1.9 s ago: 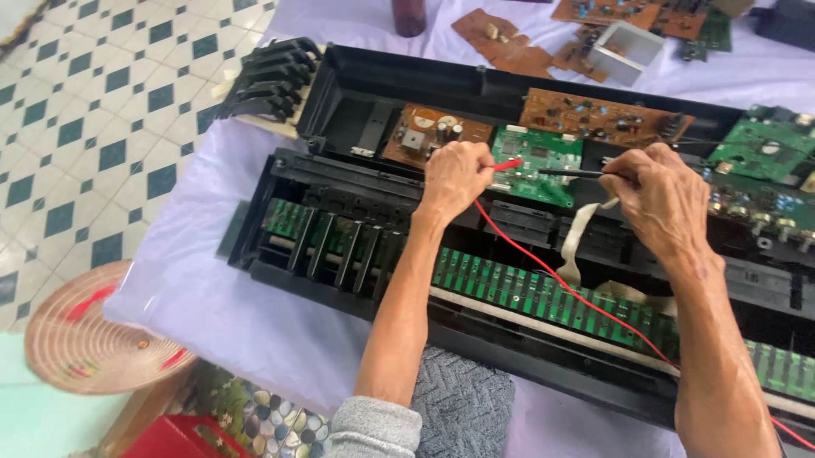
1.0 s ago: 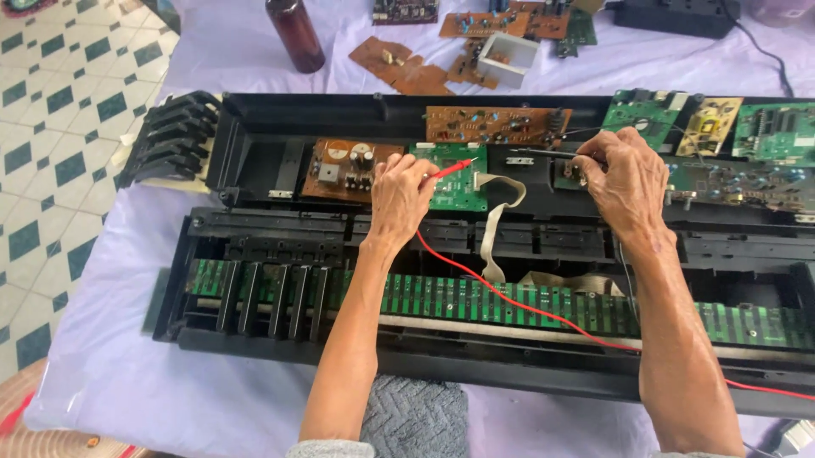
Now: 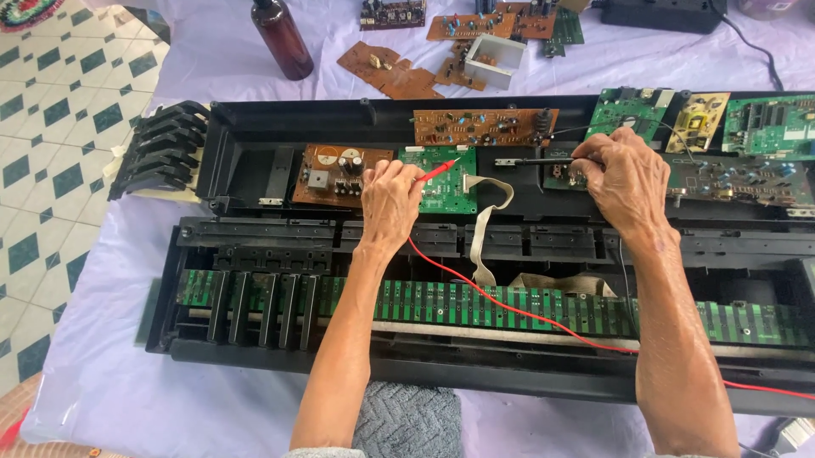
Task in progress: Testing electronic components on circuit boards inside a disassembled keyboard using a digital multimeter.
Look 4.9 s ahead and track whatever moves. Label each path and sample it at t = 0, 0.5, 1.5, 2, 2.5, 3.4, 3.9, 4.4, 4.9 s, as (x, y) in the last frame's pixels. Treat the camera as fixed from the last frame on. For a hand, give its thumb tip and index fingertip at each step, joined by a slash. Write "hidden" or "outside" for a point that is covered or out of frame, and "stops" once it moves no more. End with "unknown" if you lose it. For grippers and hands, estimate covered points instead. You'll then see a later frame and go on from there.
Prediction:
black multimeter probe: (551, 160) (541, 164) (521, 157) (540, 151) (540, 150) (538, 152) (518, 167) (511, 168) (510, 168)
right hand: (577, 163)/(576, 159) (565, 165)/(565, 159) (541, 165)/(542, 159) (555, 160)/(559, 153) (553, 159)/(556, 153) (552, 161)/(557, 155) (535, 172)/(535, 165) stops

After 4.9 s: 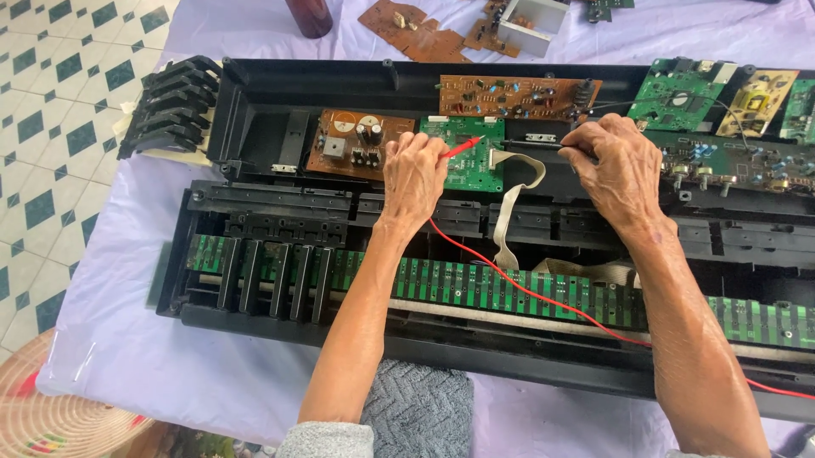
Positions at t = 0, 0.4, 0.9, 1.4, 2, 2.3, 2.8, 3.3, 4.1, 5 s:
black multimeter probe: (542, 145) (544, 146) (544, 145) (542, 145) (542, 147) (541, 146) (541, 146) (568, 123) (579, 127) (580, 127)
right hand: (566, 151)/(568, 144) (565, 149)/(567, 145) (564, 152)/(568, 144) (564, 152)/(568, 144) (563, 153)/(567, 144) (564, 152)/(568, 144) (563, 153)/(567, 144) (591, 138)/(598, 134) (599, 139)/(605, 138) (600, 139)/(607, 139)

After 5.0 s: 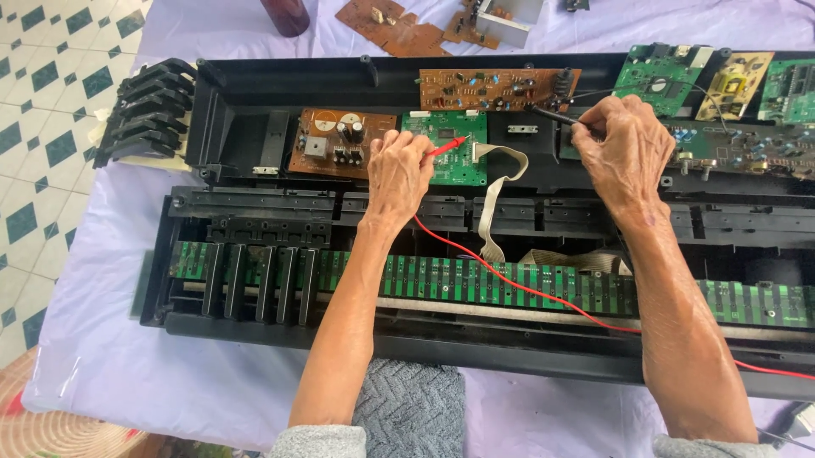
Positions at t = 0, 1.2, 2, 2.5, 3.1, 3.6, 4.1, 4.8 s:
black multimeter probe: (560, 117) (546, 111) (545, 112) (546, 112) (539, 125) (539, 125) (548, 118) (545, 118)
right hand: (580, 128)/(587, 127) (566, 125)/(577, 122) (566, 125)/(575, 122) (564, 124)/(575, 122) (557, 134)/(567, 132) (558, 134)/(567, 132) (569, 128)/(579, 128) (567, 128)/(575, 127)

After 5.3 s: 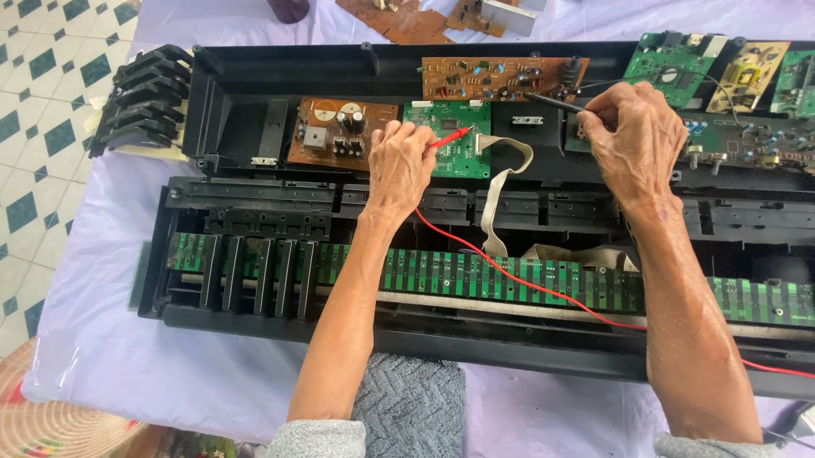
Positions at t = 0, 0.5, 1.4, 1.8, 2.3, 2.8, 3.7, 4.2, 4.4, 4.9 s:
black multimeter probe: (560, 104) (567, 107) (571, 107) (562, 110) (532, 127) (543, 114) (565, 107) (576, 106) stops
right hand: (582, 116)/(593, 114) (591, 117)/(598, 118) (596, 119)/(604, 119) (587, 119)/(596, 121) (553, 136)/(556, 129) (565, 123)/(574, 122) (586, 117)/(596, 117) (596, 115)/(606, 115) (602, 115)/(609, 115) (595, 117)/(606, 117)

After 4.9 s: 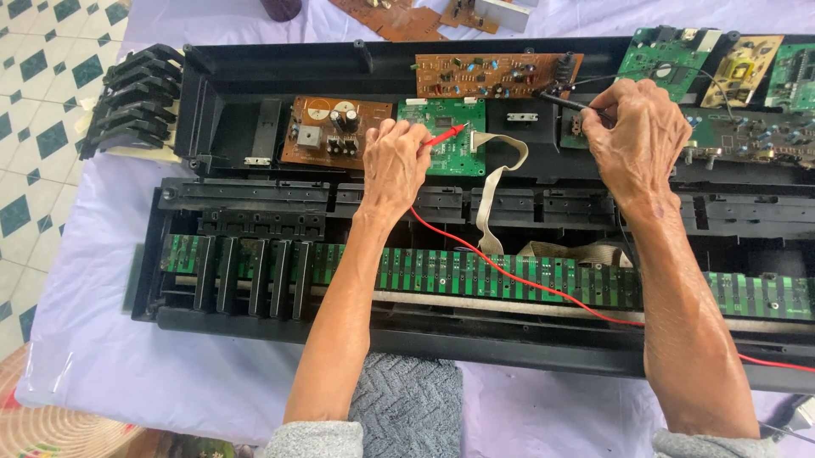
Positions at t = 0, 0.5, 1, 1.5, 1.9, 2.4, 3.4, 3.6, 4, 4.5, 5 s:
black multimeter probe: (568, 103) (575, 101) (573, 100) (575, 103) (604, 98) (613, 94) (613, 93) (613, 92) (614, 92) (609, 94) (545, 117)
right hand: (589, 113)/(600, 113) (601, 110)/(608, 112) (599, 110)/(605, 112) (601, 112)/(607, 112) (634, 104)/(641, 108) (638, 104)/(645, 107) (645, 104)/(647, 106) (641, 103)/(648, 106) (634, 100)/(646, 101) (636, 99)/(646, 104) (575, 123)/(576, 115)

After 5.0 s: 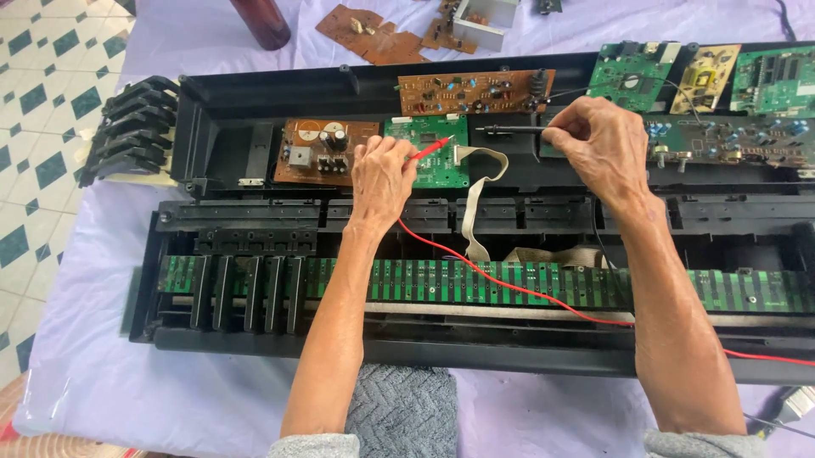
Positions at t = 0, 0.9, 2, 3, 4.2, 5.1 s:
black multimeter probe: (522, 130) (500, 139) stops
right hand: (550, 134)/(550, 127) (524, 147)/(525, 140) stops

